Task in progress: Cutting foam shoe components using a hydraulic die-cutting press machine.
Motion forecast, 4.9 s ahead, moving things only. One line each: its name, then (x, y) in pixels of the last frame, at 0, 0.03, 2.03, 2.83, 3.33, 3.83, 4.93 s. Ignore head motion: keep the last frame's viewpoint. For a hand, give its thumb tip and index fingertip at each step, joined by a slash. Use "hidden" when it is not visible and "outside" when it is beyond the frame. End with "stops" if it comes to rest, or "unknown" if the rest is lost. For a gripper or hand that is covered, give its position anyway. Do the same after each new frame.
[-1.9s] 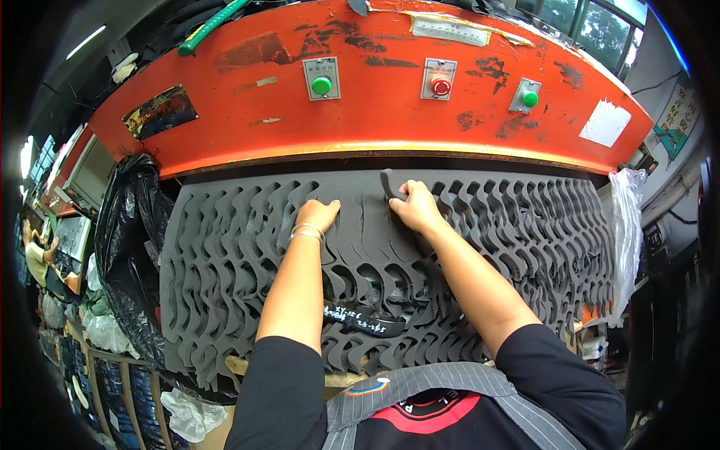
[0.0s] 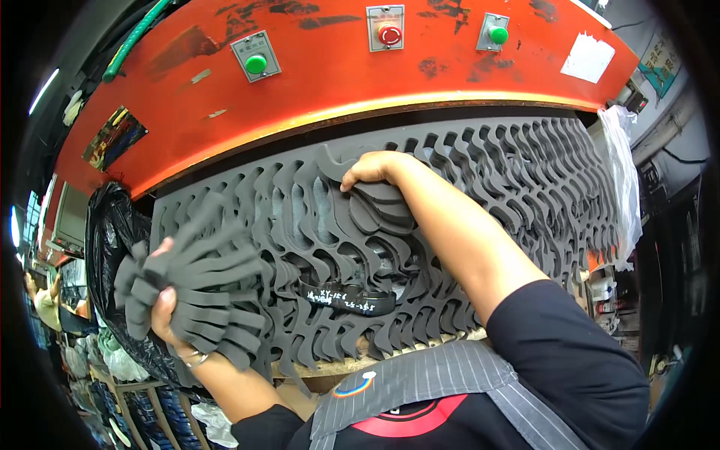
gray foam scrap lattice: (394, 264) (394, 264) (394, 264) (539, 191) (565, 206) (553, 215) (523, 222)
large bunch of gray foam cutouts: (193, 287) (203, 291) (613, 165) hidden hidden hidden hidden
clear plastic bag: (621, 180) (621, 180) (575, 185) (619, 176) stops
left hand: (187, 276)/(180, 230) (196, 271)/(192, 227) (634, 176)/(621, 161) (580, 123)/(562, 110) (573, 119)/(554, 112) (556, 131)/(543, 116) (522, 149)/(515, 129)
right hand: (348, 190)/(358, 187) (349, 190)/(359, 187) (613, 234)/(612, 238) (582, 145)/(589, 130) (606, 196)/(603, 190) (583, 177)/(575, 166) (564, 160)/(562, 156)

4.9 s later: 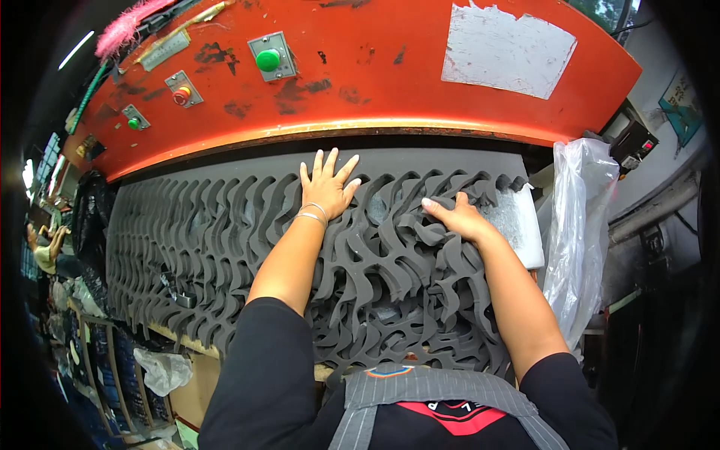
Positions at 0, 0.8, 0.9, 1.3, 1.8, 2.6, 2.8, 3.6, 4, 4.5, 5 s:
gray foam scrap lattice: (349, 270) (301, 260) (295, 257) (343, 261) (320, 279) (278, 265) (257, 295) (259, 293) (220, 266) (210, 274) (237, 272)
black curved cutting die: (178, 292) (178, 292) (178, 292) (178, 292) (178, 292) (178, 292) (178, 292) (174, 275) (144, 279) (272, 179) (319, 223)
left hand: (361, 182)/(358, 157) (358, 170)/(357, 144) (355, 179)/(354, 152) (357, 192)/(354, 160) (359, 182)/(361, 153) (351, 235)/(349, 231) (346, 286)/(348, 282) (183, 277)/(162, 272) (136, 283)/(140, 272) (256, 190)/(277, 171) (277, 233)/(255, 184)
right hand: (427, 205)/(464, 200) (288, 327)/(304, 306) (294, 298)/(323, 275) (399, 204)/(447, 198) (323, 304)/(335, 300) (342, 200)/(354, 166) (349, 188)/(367, 158) (312, 264)/(307, 242) (233, 231)/(268, 211) (221, 264)/(240, 250) (262, 198)/(281, 169)

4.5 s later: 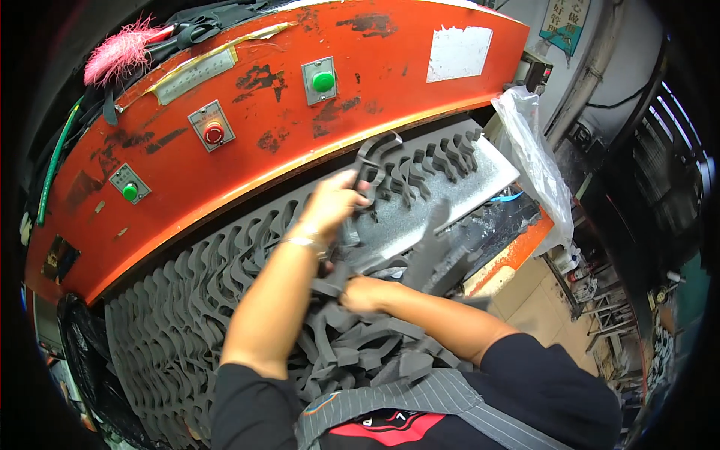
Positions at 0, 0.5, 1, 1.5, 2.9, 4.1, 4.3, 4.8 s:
gray foam scrap lattice: (309, 332) (329, 315) (334, 322) (334, 338) (224, 351) (210, 378) (212, 369) (203, 382)
black curved cutting die: (360, 189) (385, 227) stops
left hand: (357, 200)/(363, 180) (360, 248)/(309, 219) (335, 263)/(297, 233) (318, 315)/(282, 277) (211, 305)/(212, 298) (181, 340)/(162, 331) (162, 322)/(141, 319) (169, 368)/(170, 363)
right hand: (330, 305)/(333, 285) (337, 221)/(339, 189) (317, 218)/(317, 184) (317, 222)/(321, 184) (200, 275)/(219, 236) (173, 295)/(174, 261) (176, 304)/(169, 267) (175, 302)/(169, 262)

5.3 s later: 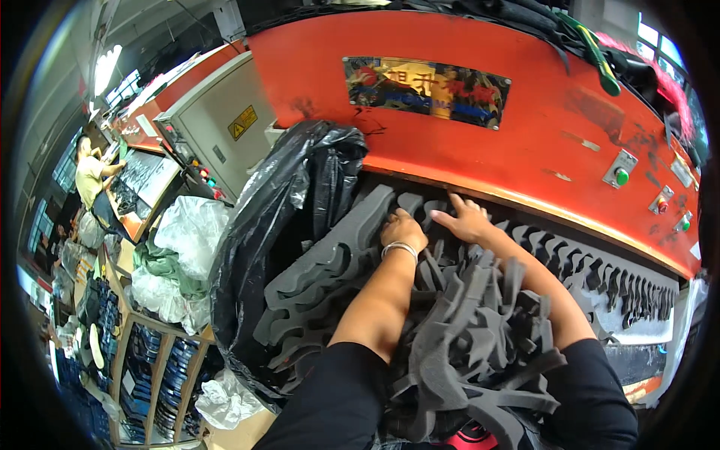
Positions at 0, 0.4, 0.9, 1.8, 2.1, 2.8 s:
gray foam scrap lattice: (439, 321) (408, 317) (400, 341) (394, 310) (387, 316) (373, 347)
left hand: (420, 236)/(396, 212) (416, 245)/(410, 245) (404, 309)/(423, 300) (386, 244)/(388, 244) (389, 266)/(389, 258) (350, 379)/(326, 352)
right hand: (431, 217)/(453, 194) (403, 205)/(422, 178) (412, 205)/(425, 190) (396, 194)/(414, 196) (410, 180)/(425, 185) (382, 204)/(391, 196)

